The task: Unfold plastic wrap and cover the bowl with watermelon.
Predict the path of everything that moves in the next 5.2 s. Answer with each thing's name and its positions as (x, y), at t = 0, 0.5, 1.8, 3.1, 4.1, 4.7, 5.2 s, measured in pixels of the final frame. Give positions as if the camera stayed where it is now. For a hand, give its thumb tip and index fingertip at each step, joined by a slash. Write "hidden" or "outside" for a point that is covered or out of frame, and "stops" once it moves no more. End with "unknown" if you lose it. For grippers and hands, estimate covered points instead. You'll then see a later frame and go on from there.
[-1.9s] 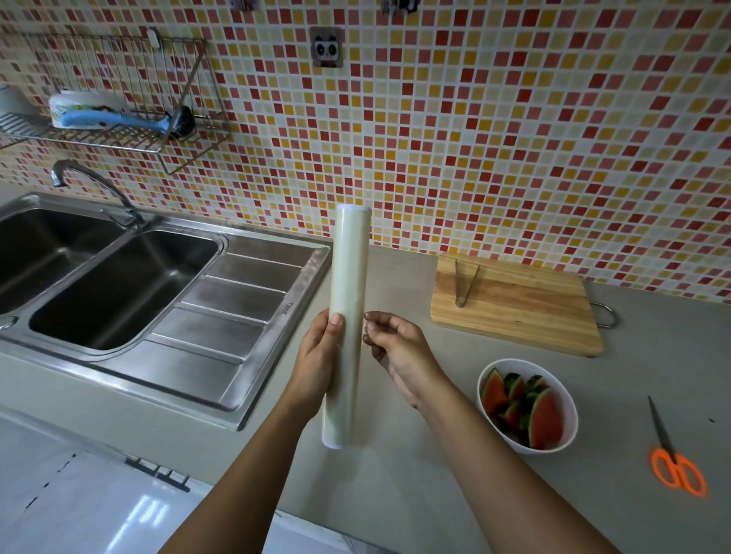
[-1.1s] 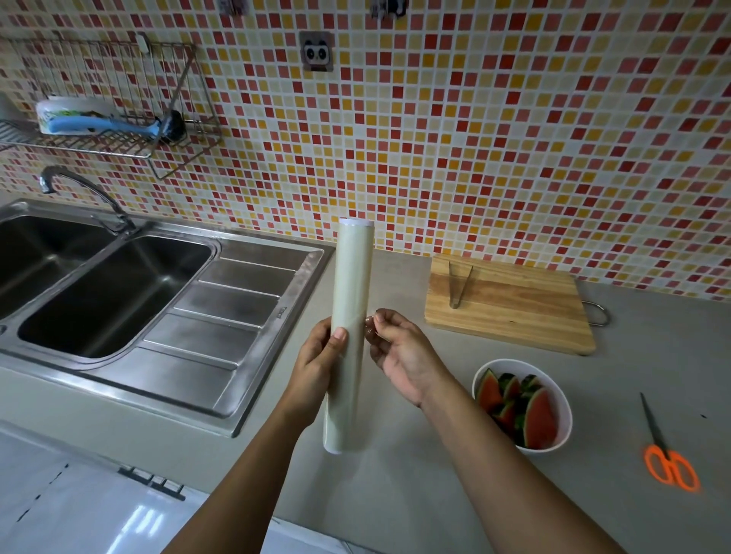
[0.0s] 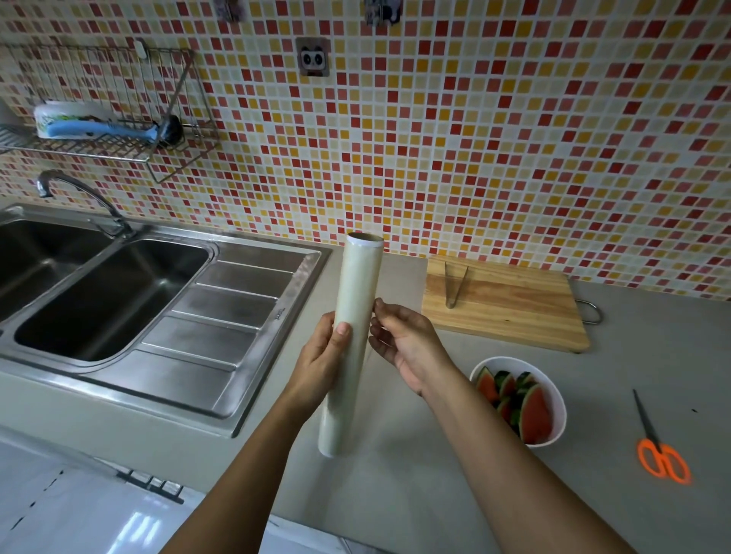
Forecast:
roll of plastic wrap: (349, 345) (344, 357) (342, 362) (328, 291) (325, 278) (326, 278) (320, 264)
left hand: (347, 327)/(358, 323) (339, 322)/(359, 326) (346, 330)/(351, 324) (326, 242)/(331, 241) (311, 224)/(333, 238) (312, 222)/(340, 241) (301, 205)/(339, 232)
right hand: (372, 299)/(369, 310) (372, 293)/(370, 305) (393, 276)/(393, 276) (356, 308)/(354, 317) (357, 308)/(356, 316) (357, 319)/(362, 297) (351, 329)/(348, 330)

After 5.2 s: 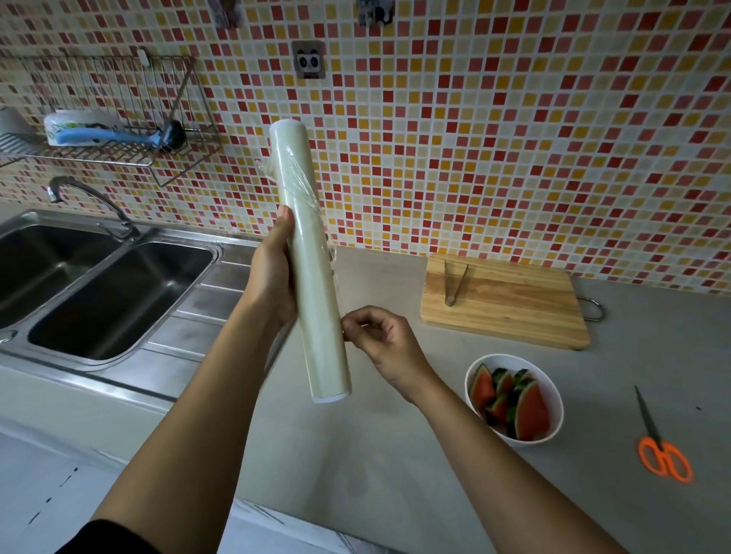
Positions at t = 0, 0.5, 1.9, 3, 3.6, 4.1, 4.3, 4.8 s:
roll of plastic wrap: (311, 262) (309, 256) (302, 243) (320, 256) (342, 303) (346, 317) (353, 323) (357, 330)
left hand: (292, 205)/(329, 230) (290, 201)/(329, 224) (287, 201)/(306, 214) (325, 208)/(324, 219) (357, 251)/(341, 258) (361, 267)/(347, 265) (373, 269)/(361, 264) (372, 279)/(370, 266)
right hand: (343, 325)/(339, 327) (344, 314)/(342, 326) (350, 322)/(349, 309) (381, 300)/(365, 310) (391, 273)/(380, 293) (398, 276)/(380, 295) (389, 274)/(372, 297) (405, 266)/(395, 273)

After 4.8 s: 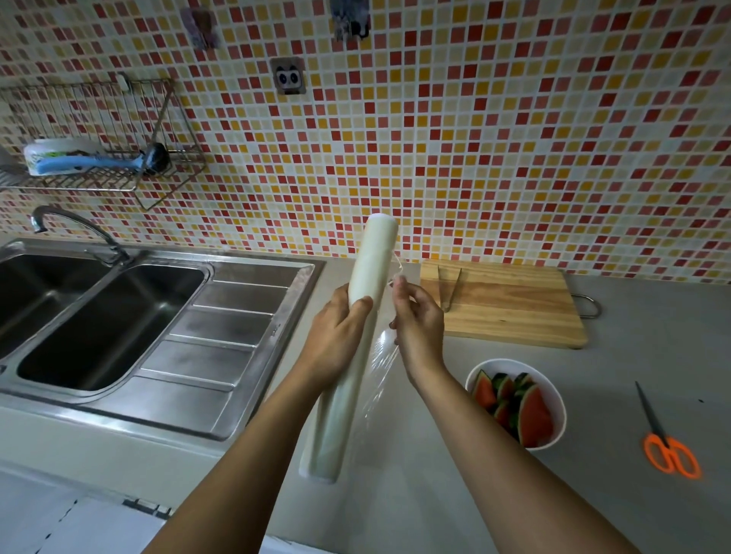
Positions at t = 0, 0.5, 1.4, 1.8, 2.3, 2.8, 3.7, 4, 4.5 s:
roll of plastic wrap: (351, 347) (346, 342) (330, 290) (313, 282) (333, 313) (352, 337) (507, 367) (498, 377) (501, 380)
left hand: (363, 295)/(360, 280) (369, 298)/(341, 281) (355, 251)/(335, 247) (339, 245)/(316, 246) (378, 270)/(348, 257) (375, 300)/(353, 293) (534, 338)/(504, 325) (528, 353)/(494, 342) (524, 344)/(494, 345)
right hand: (395, 279)/(386, 287) (408, 280)/(402, 281) (327, 384)/(323, 383) (354, 377)/(348, 376) (382, 310)/(343, 325) (419, 316)/(402, 316) (590, 371)/(573, 380) (596, 381)/(578, 386) (610, 381)/(591, 382)

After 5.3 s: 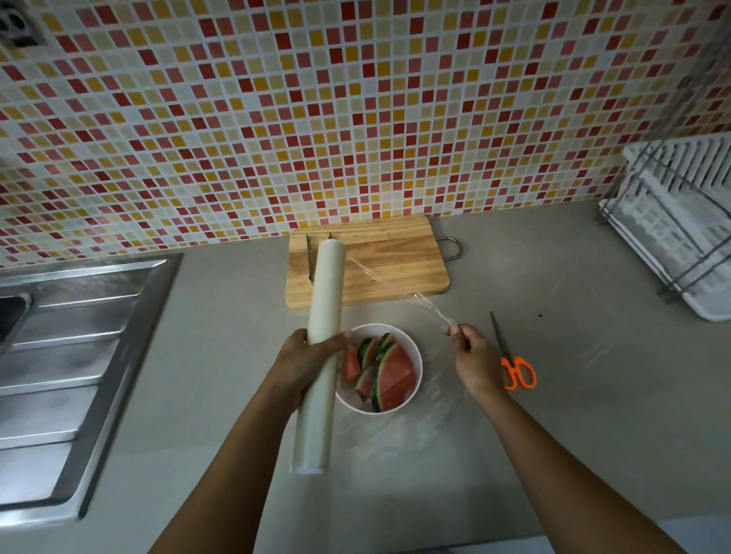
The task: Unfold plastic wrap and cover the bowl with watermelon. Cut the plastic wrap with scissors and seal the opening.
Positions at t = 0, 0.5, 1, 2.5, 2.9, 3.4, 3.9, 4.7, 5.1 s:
roll of plastic wrap: (321, 355) (297, 365) (281, 378) (282, 391) (283, 391) stops
orange-handled scissors: (509, 356) (509, 356) (509, 356) (509, 356) (509, 356) (508, 355) (509, 358) (400, 287) (340, 330)
left hand: (350, 333)/(332, 340) (307, 338)/(299, 342) (297, 357)/(276, 350) (288, 383)/(273, 370) (289, 382)/(273, 367) (290, 381)/(272, 368) (290, 384)/(275, 370) (287, 397)/(255, 385) (291, 444)/(271, 438)
right hand: (456, 327)/(446, 331) (448, 330)/(440, 335) (440, 338)/(433, 344) (432, 343)/(432, 348) (433, 344)/(434, 345) (497, 358)/(505, 347) (511, 363)/(522, 359) (386, 311)/(392, 283) (324, 355)/(330, 334)

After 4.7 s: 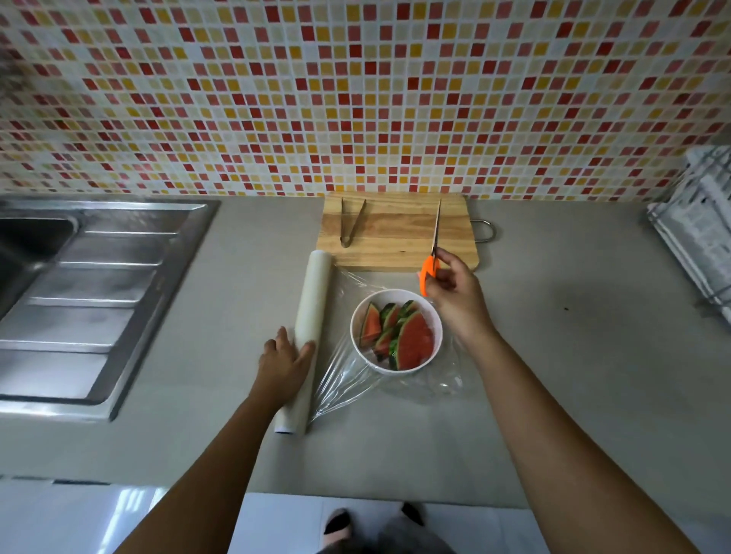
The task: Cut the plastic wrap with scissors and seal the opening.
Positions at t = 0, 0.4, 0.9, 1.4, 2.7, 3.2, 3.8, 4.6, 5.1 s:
roll of plastic wrap: (306, 339) (309, 338) (303, 339) (296, 339) (291, 334) (292, 330) (289, 336) (295, 331) (292, 330)
orange-handled scissors: (433, 255) (370, 286) (317, 406) (296, 494) (293, 443) (298, 436) (299, 422) (305, 402) (308, 382)
left hand: (308, 344)/(279, 330) (307, 387)/(288, 380) (303, 385)/(291, 391) (298, 378)/(290, 385) (293, 374)/(286, 381) (293, 372)/(287, 377) (290, 374)/(287, 390) (290, 375)/(288, 382) (289, 373)/(287, 378)
right hand: (416, 275)/(426, 249) (352, 305)/(362, 285) (298, 419)/(311, 405) (274, 502)/(290, 487) (277, 446)/(286, 446) (279, 444)/(291, 440) (279, 426)/(293, 432) (285, 404)/(299, 413) (290, 381)/(301, 395)

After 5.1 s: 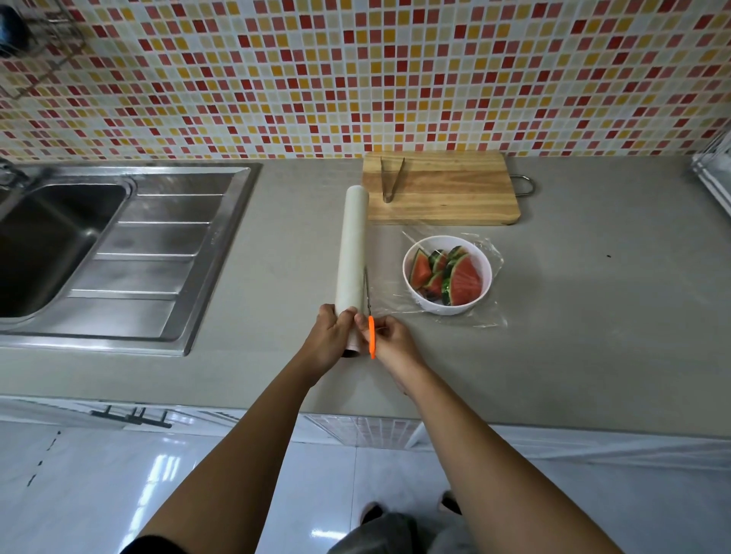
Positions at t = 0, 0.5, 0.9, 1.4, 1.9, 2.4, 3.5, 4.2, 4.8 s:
roll of plastic wrap: (352, 268) (352, 267) (351, 266) (355, 268) (350, 271) (347, 275) (337, 275) (320, 278) (322, 282)
orange-handled scissors: (370, 314) (370, 302) (371, 292) (375, 282) (375, 275) (372, 262) (368, 235) (362, 233) (368, 225)
left hand: (351, 307)/(347, 314) (351, 304)/(348, 313) (350, 303)/(347, 309) (349, 308)/(345, 313) (345, 313)/(342, 318) (338, 319)/(339, 328) (321, 324)/(325, 330) (301, 327)/(307, 333) (299, 330)/(306, 336)
right hand: (352, 314)/(360, 330) (353, 300)/(358, 316) (355, 287)/(362, 310) (359, 276)/(368, 300) (359, 268)/(371, 292) (358, 253)/(366, 280) (354, 224)/(360, 250) (349, 219)/(354, 244) (356, 207)/(358, 232)

